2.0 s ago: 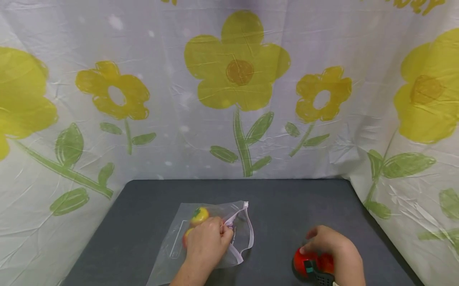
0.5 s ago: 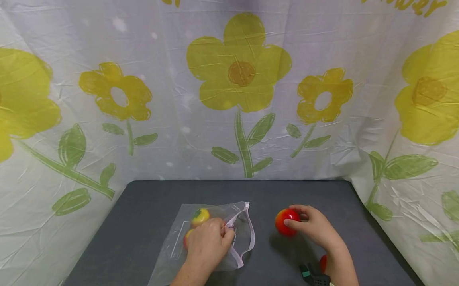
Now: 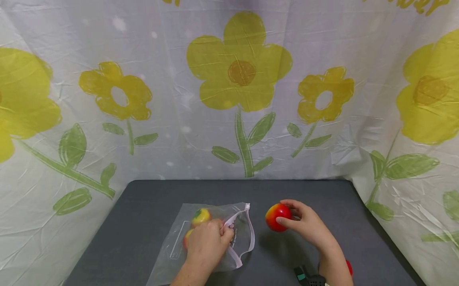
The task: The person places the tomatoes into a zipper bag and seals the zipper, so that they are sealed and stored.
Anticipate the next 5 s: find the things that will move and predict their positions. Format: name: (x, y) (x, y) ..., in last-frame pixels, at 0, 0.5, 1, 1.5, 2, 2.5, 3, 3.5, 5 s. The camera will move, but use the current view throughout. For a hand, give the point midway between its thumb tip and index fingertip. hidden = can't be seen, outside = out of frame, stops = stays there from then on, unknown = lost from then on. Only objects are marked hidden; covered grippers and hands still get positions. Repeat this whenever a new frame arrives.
red and yellow tomato: (278, 218) (275, 218) (268, 219) (250, 229) (240, 241) (231, 242) hidden hidden hidden
right hand: (274, 210) (272, 211) (267, 212) (250, 223) (236, 236) (225, 239) (223, 240) (220, 241) (300, 230)

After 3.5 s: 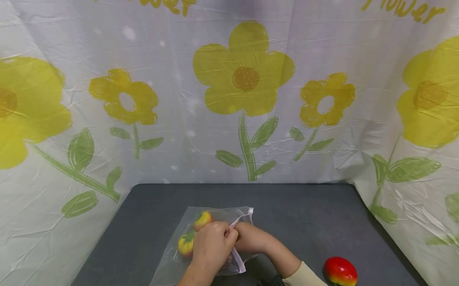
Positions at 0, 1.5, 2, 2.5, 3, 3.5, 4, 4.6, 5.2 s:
red and yellow tomato: (341, 272) (341, 272) (344, 270) (342, 267) (333, 252) (322, 232) (303, 227) (269, 234) (246, 241)
right hand: (225, 244) (304, 233) (331, 252) (328, 252) (322, 241) (314, 225) (296, 220) (264, 228) (239, 239)

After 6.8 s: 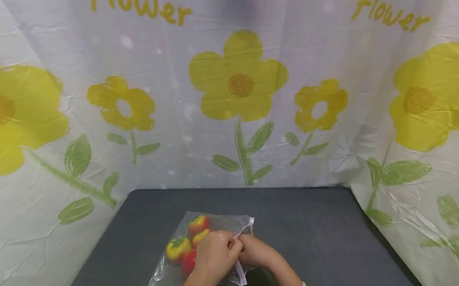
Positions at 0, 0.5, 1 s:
right hand: (229, 251) (243, 237) (248, 218)

